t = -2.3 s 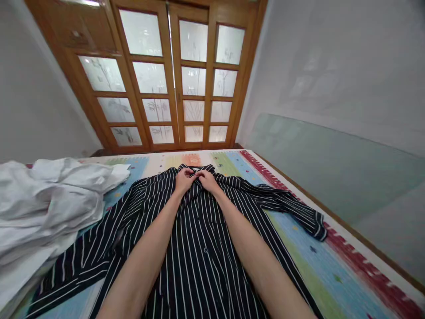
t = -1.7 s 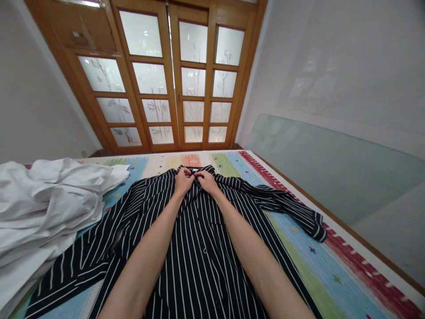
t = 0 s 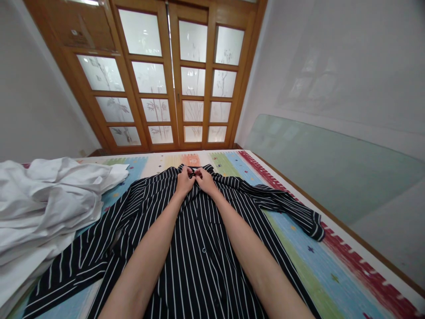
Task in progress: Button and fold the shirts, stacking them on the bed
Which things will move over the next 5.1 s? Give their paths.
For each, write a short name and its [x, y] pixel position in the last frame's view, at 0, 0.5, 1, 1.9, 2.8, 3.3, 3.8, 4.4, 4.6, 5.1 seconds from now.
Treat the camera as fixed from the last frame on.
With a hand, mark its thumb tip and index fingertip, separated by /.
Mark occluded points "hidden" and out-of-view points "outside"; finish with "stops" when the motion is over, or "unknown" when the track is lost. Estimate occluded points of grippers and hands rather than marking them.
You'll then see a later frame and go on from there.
right hand: [197, 177]/[193, 174] [197, 174]/[195, 176] [197, 174]/[195, 175] [197, 174]/[196, 175] [195, 176]/[195, 173] [198, 175]/[197, 177] [196, 178]/[193, 175] [196, 179]/[193, 176] [196, 179]/[194, 176] [200, 178]/[202, 172]

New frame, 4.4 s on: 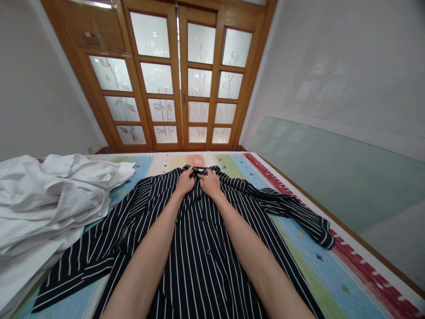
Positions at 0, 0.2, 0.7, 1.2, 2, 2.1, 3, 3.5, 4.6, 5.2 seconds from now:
left hand: [193, 179]/[195, 168] [191, 177]/[195, 175] [191, 179]/[189, 173] [187, 179]/[183, 173] [185, 181]/[178, 175] [185, 181]/[178, 175] [192, 180]/[190, 174] [197, 187]/[196, 192] [199, 187]/[202, 187] [201, 187]/[205, 186]
right hand: [201, 179]/[197, 176] [201, 179]/[199, 176] [205, 178]/[207, 173] [206, 180]/[215, 173] [207, 179]/[217, 173] [207, 178]/[218, 172] [207, 179]/[214, 172] [207, 184]/[207, 184] [208, 184]/[203, 184] [209, 186]/[202, 183]

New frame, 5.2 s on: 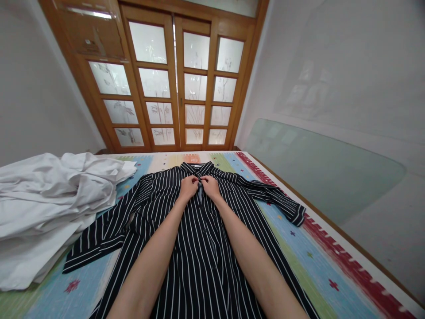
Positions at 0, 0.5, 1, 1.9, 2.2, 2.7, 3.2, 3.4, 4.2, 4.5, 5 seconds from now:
black shirt with white stripes: [203, 222] [202, 222] [202, 221] [201, 221] [201, 221] [201, 221] [201, 222] [202, 222] [203, 225] [204, 229] [204, 234]
left hand: [197, 182]/[200, 181] [197, 181]/[198, 180] [196, 182]/[198, 181] [197, 180]/[197, 181] [195, 181]/[197, 182] [196, 182]/[194, 177] [192, 183]/[196, 182] [192, 184]/[196, 182] [197, 204]/[195, 204] [206, 226]/[196, 226] [199, 242]/[196, 246]
right hand: [204, 181]/[198, 179] [203, 181]/[197, 179] [203, 181]/[198, 181] [203, 182]/[197, 182] [202, 182]/[197, 181] [200, 180]/[198, 183] [201, 184]/[197, 182] [199, 184]/[196, 182] [199, 200]/[195, 195] [200, 210]/[204, 206] [203, 226]/[211, 221]

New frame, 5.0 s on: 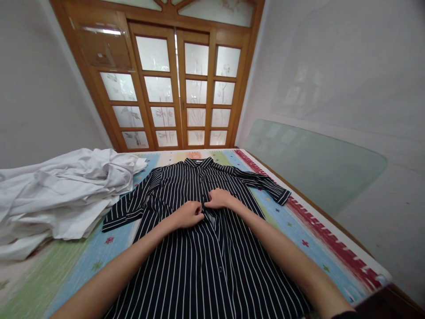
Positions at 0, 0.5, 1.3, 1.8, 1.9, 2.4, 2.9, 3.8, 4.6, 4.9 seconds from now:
left hand: [200, 215]/[198, 217] [200, 201]/[200, 200] [197, 180]/[198, 173] [201, 174]/[199, 171] [200, 173]/[198, 168] [201, 171]/[200, 167] [202, 171]/[201, 172] [147, 239]/[144, 233] [125, 312]/[128, 291] [129, 290]/[126, 284]
right hand: [204, 204]/[211, 202] [214, 191]/[216, 197] [208, 207]/[206, 198] [209, 208]/[205, 206] [208, 209]/[206, 208] [211, 210]/[205, 207] [216, 222]/[211, 223] [224, 246]/[219, 245] [271, 260]/[280, 255] [275, 252]/[288, 258]

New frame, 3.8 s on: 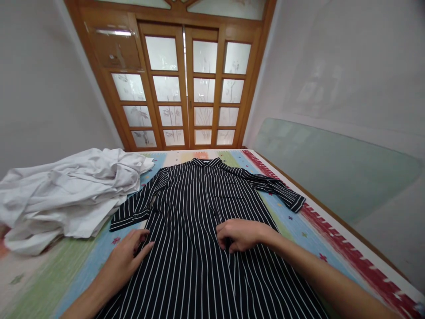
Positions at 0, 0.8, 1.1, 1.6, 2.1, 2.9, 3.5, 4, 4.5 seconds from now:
left hand: [151, 242]/[149, 235] [128, 317]/[132, 293] [132, 295]/[129, 287] [127, 284]/[119, 292] [104, 293]/[102, 286] [156, 210]/[155, 207] [156, 203]/[159, 198] [220, 317]/[212, 300] outside
right hand: [231, 254]/[225, 252] [282, 273]/[292, 268] [287, 264]/[302, 272] [295, 251]/[303, 256] [289, 255]/[294, 259] [238, 302]/[232, 303] [247, 311]/[234, 318] [250, 302]/[244, 310] [250, 291]/[249, 300]

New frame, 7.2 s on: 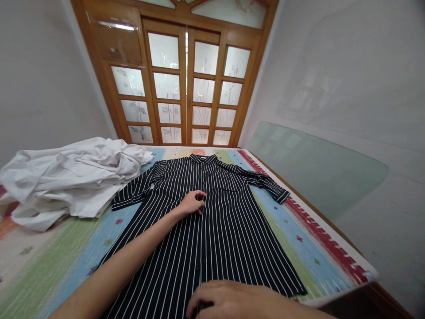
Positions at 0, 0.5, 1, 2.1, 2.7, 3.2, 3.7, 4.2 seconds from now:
left hand: [203, 205]/[207, 196] [204, 189]/[203, 183] [206, 187]/[208, 185] [206, 196]/[213, 191] [215, 243]/[225, 244] [212, 245]/[222, 242] [217, 265]/[239, 261] [218, 250]/[220, 247]
right hand: outside [260, 225]/[262, 220] [266, 219]/[270, 224] [291, 252]/[284, 232] [290, 252]/[286, 238] [293, 250]/[303, 253] [292, 242]/[291, 245] [288, 251]/[291, 247]

